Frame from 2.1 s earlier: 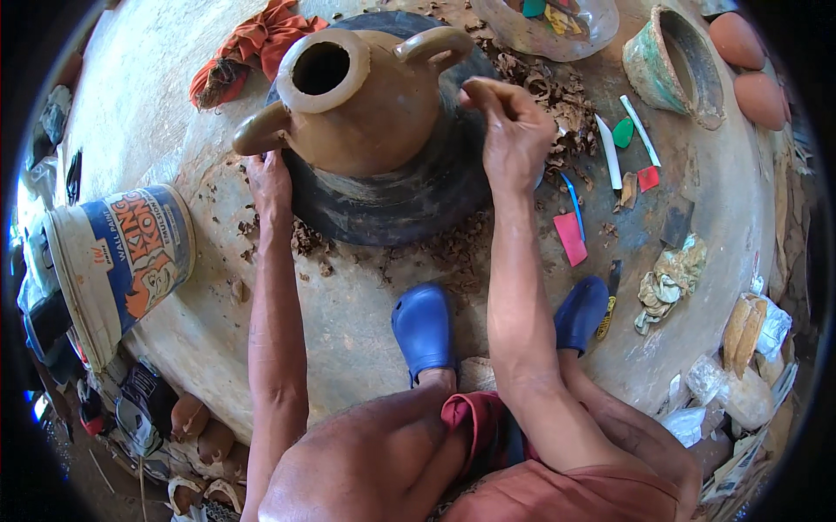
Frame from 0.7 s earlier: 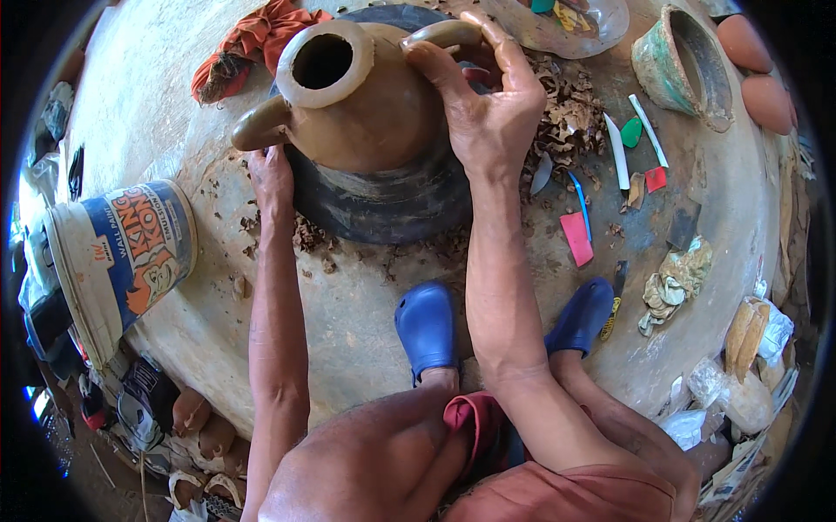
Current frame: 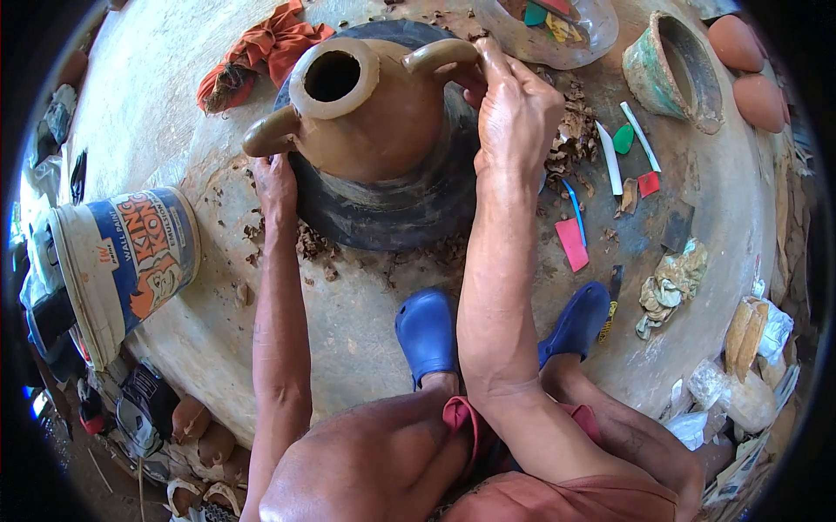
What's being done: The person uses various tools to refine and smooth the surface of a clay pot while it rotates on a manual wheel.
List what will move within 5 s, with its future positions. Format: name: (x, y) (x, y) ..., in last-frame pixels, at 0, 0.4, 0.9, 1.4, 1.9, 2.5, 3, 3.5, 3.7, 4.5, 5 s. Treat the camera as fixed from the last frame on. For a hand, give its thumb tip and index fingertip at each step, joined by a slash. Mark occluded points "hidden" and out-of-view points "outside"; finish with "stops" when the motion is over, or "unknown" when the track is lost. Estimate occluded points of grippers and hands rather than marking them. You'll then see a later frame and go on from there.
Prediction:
right hand: (485, 40)/(471, 44) (474, 62)/(458, 53) (468, 103)/(455, 85) (446, 107)/(444, 73) (440, 120)/(441, 86) (452, 88)/(482, 96) (430, 79)/(464, 33) (434, 53)/(464, 48) (425, 46)/(462, 45) (414, 70)/(480, 28) (430, 50)/(454, 54)

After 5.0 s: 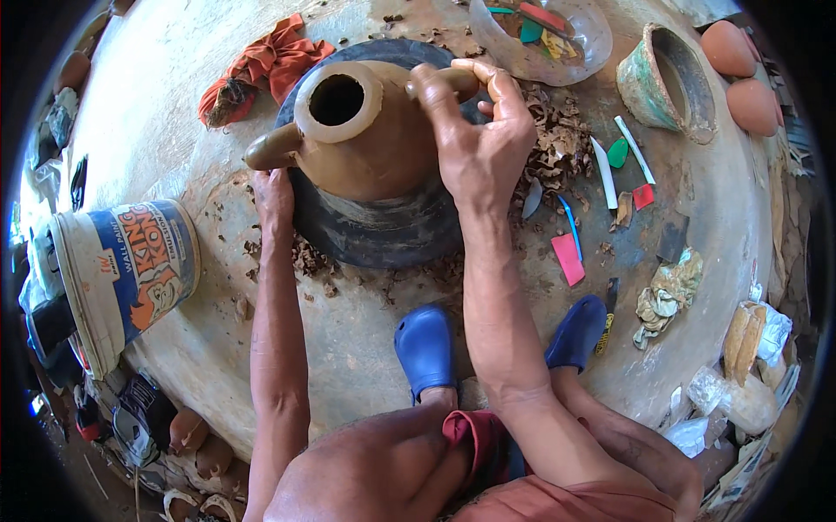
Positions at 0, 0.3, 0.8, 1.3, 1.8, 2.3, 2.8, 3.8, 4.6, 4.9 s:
two-handled clay pot: (370, 132) (370, 132) (370, 132) (366, 129) (360, 130) (337, 143) (319, 191) (342, 180) (336, 159) (336, 159)
black pottery wheel: (388, 185) (386, 185) (384, 183) (387, 182) (392, 174) (385, 166) (375, 169) (386, 165) (379, 168) (378, 171)
left hand: (281, 155)/(282, 144) (278, 151)/(278, 144) (276, 151)/(277, 143) (278, 139)/(279, 132) (282, 106)/(280, 98) (294, 207)/(264, 207) (334, 188)/(295, 187) (311, 135)/(285, 120) (309, 148)/(280, 134) (310, 156)/(280, 144)
right hand: (428, 72)/(451, 75) (493, 90)/(485, 90) (468, 129)/(443, 99) (442, 108)/(464, 71) (507, 96)/(517, 103) (503, 119)/(521, 116) (347, 190)/(310, 168) (290, 189)/(278, 168) (380, 189)/(341, 148) (382, 181)/(340, 133)

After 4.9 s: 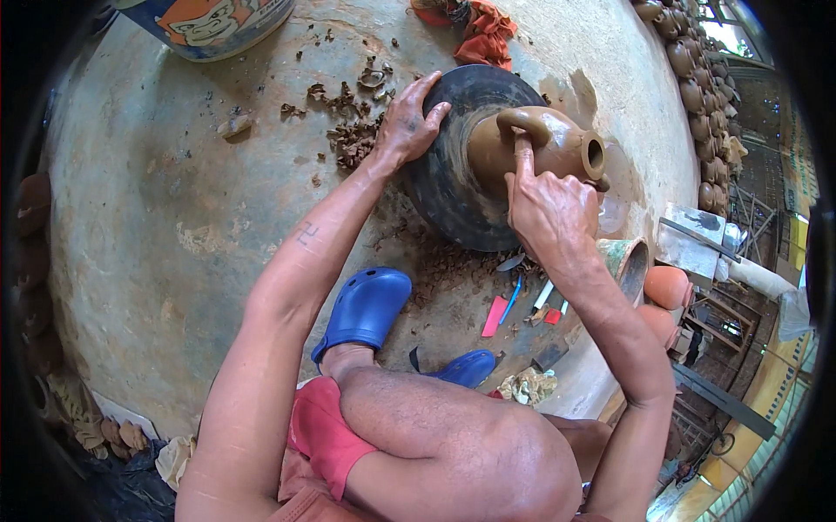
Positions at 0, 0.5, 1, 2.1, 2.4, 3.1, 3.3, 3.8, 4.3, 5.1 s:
black pottery wheel: (469, 162) (471, 163) (471, 154) (485, 165) (485, 166) (472, 163) stops
left hand: (447, 104)/(438, 72) (446, 110)/(433, 76) (438, 110)/(425, 77) (431, 113)/(416, 81) (430, 115)/(415, 82) (432, 114)/(416, 81) (434, 112)/(419, 78) (442, 109)/(429, 77) (448, 99)/(440, 68) (452, 97)/(446, 67)
right hand: (523, 183)/(526, 136) (497, 184)/(522, 138) (460, 165)/(501, 132) (450, 157)/(494, 133) (461, 155)/(493, 130) (510, 182)/(525, 183) (546, 138)/(570, 140) (529, 144)/(547, 133) (543, 131)/(550, 128) (553, 113)/(570, 103)

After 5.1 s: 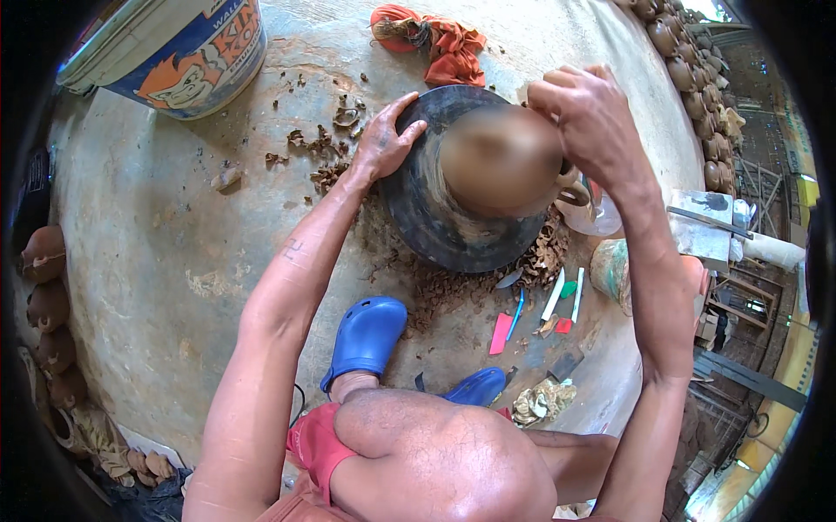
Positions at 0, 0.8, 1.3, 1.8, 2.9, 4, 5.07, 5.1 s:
right hand: (515, 125)/(533, 111) (491, 141)/(514, 136) (498, 127)/(522, 123) (473, 123)/(492, 127) (500, 139)/(494, 123) (469, 170)/(494, 130) (430, 212)/(491, 176) (427, 213)/(485, 176)

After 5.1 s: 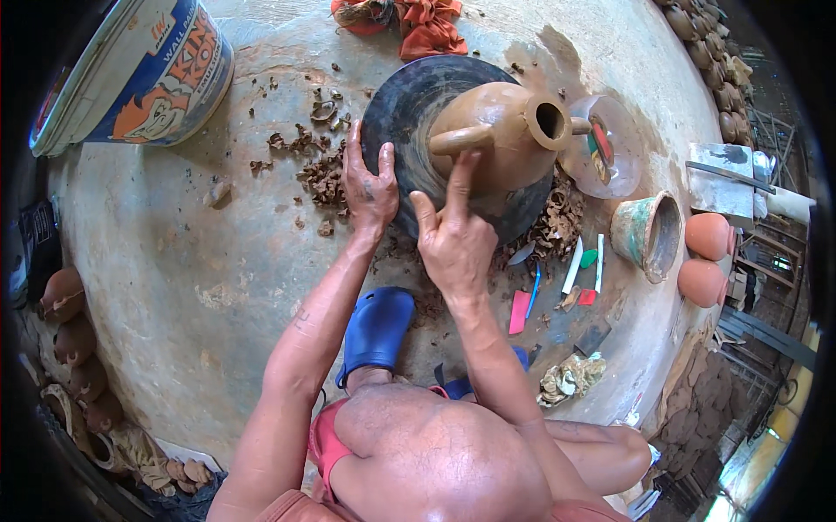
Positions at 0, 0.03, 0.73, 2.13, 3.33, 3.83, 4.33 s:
two-handled clay pot: (498, 136) (497, 137) (504, 141) (511, 130) (461, 138) (486, 136) (498, 136)
black pottery wheel: (447, 151) (445, 152) (448, 155) (448, 151) (422, 166) (428, 168) (431, 168)
left hand: (389, 144)/(356, 119) (388, 145)/(354, 120) (386, 146)/(353, 123) (370, 146)/(343, 121) (339, 116)/(331, 118) (354, 123)/(347, 91) (364, 119)/(354, 89)
right hand: (416, 196)/(475, 149) (413, 198)/(469, 149) (419, 204)/(450, 161) (473, 149)/(472, 146) (631, 250)/(630, 252) (538, 142)/(572, 137) (548, 137)/(566, 145)

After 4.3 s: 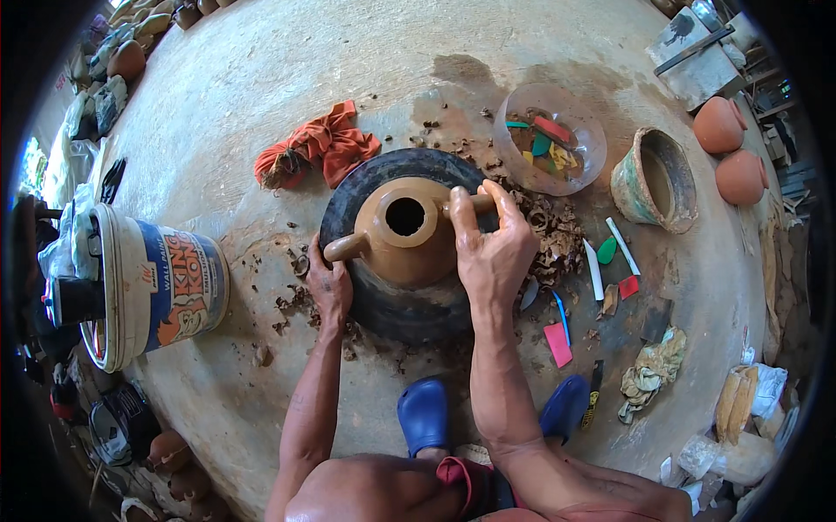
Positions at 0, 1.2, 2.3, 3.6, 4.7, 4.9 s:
left hand: (334, 255)/(314, 233) (336, 250)/(316, 231) (331, 250)/(317, 239) (322, 248)/(318, 245) (322, 239)/(314, 236) (320, 237)/(312, 226)
right hand: (455, 198)/(484, 186) (496, 223)/(515, 211) (467, 248)/(460, 215) (463, 217)/(472, 199) (478, 223)/(493, 208) (471, 226)/(485, 196)

